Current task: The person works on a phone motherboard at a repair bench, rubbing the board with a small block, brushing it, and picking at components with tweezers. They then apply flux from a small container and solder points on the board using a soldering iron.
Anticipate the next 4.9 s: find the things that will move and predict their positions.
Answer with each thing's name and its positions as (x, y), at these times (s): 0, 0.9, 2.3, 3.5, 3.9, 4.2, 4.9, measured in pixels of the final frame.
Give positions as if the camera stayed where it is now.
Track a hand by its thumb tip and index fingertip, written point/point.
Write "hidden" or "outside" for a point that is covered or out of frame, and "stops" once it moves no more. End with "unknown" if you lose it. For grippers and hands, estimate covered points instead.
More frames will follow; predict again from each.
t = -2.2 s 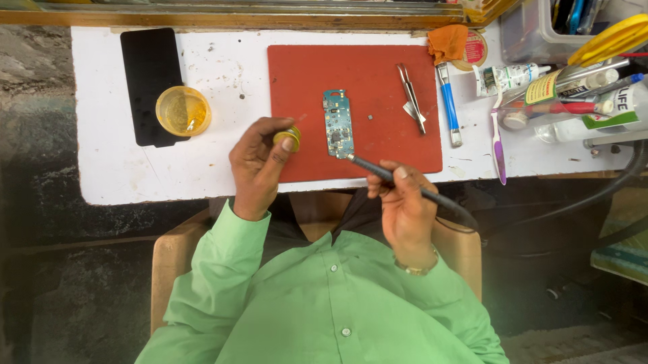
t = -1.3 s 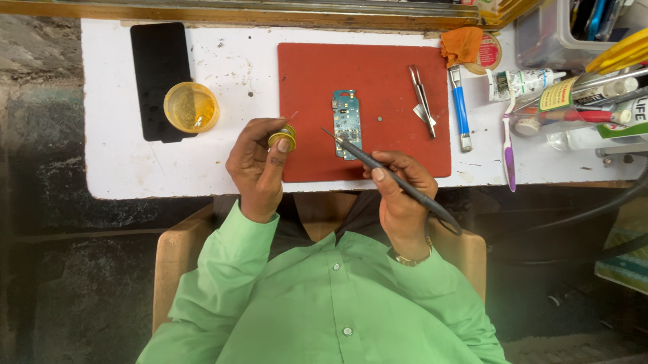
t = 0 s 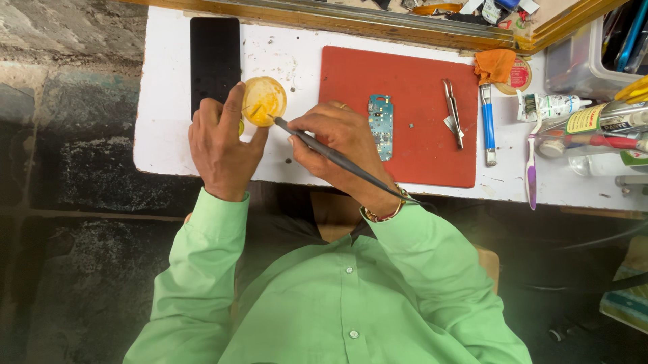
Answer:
soldering iron with dark grey handle: (331, 155) (372, 141) (385, 154) (389, 219) (421, 220) (431, 189) (362, 175)
small yellow solder wire spool: (238, 126) (217, 116) (203, 122) (198, 126) (271, 137) (313, 134) hidden
round yellow flux container: (262, 101) (252, 92) stops
left hand: (265, 122)/(241, 84) (265, 116)/(213, 77) (225, 101)/(209, 89) (209, 110)/(205, 97) (284, 126)/(285, 122) (328, 123)/(329, 120) (175, 359)/(172, 342)
right hand: (293, 141)/(292, 128) (352, 120)/(356, 108) (379, 137)/(370, 138) (391, 218)/(387, 206) (442, 219)/(425, 211) (455, 189)/(431, 180) (351, 167)/(351, 150)

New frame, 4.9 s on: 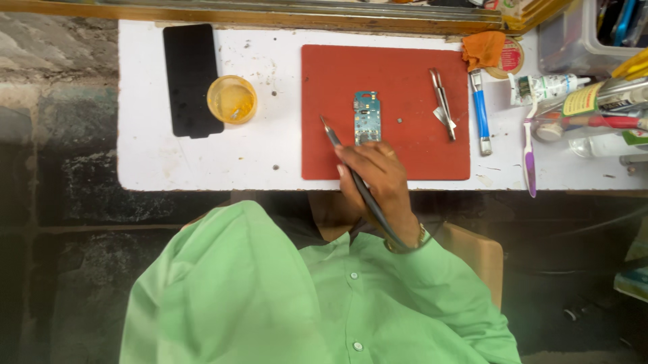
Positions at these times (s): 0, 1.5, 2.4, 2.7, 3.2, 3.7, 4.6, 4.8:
soldering iron with dark grey handle: (353, 174) (424, 147) (425, 148) (425, 148) (431, 147) (440, 167) (431, 180) (434, 180)
small yellow solder wire spool: hidden (345, 128) (346, 128) (344, 127) hidden hidden (287, 59) (287, 59)
left hand: outside (361, 122)/(355, 116) (362, 121)/(355, 115) (359, 118)/(351, 113) (312, 59)/(298, 49) (325, 65)/(312, 42) (365, 109)/(355, 83) (366, 110)/(356, 79)
right hand: (342, 166)/(340, 150) (426, 147)/(417, 132) (426, 147)/(416, 133) (427, 147)/(417, 132) (433, 147)/(425, 132) (429, 166)/(432, 153) (411, 177)/(416, 165) (415, 175)/(420, 163)

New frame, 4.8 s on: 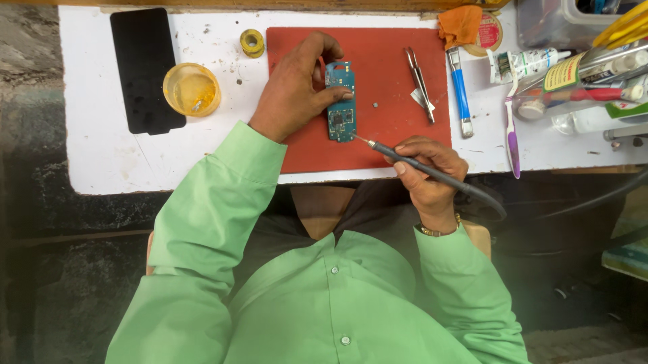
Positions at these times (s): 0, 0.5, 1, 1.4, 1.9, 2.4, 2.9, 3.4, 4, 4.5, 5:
soldering iron with dark grey handle: (418, 166) (395, 174) (255, 181) (164, 152) (163, 102) (178, 89) (163, 90) (287, 119) (307, 125) stops
round yellow flux container: (191, 89) (191, 89) (191, 89) (191, 89) (191, 89) (210, 78) (215, 84) stops
metal tweezers: (420, 85) (420, 85) (420, 85) (421, 81) (337, 79) (249, 95) (306, 96) (379, 132) (373, 134) (374, 135) (383, 128)
left hand: (344, 97)/(332, 63) (345, 132)/(330, 140) (256, 170)/(273, 179) (165, 138)/(181, 142) (236, 103)/(166, 81) (238, 105)/(193, 83) (229, 105)/(190, 95) (314, 143)/(303, 134) (313, 147)/(312, 136) stops
right hand: (398, 163)/(403, 150) (378, 166)/(392, 154) (287, 263)/(289, 221) (417, 94)/(432, 88) (357, 86)/(361, 80) (247, 95)/(250, 95) (323, 99)/(322, 92) (390, 135)/(391, 126) (384, 137)/(385, 128) (383, 136)/(385, 127) (397, 131)/(399, 124)

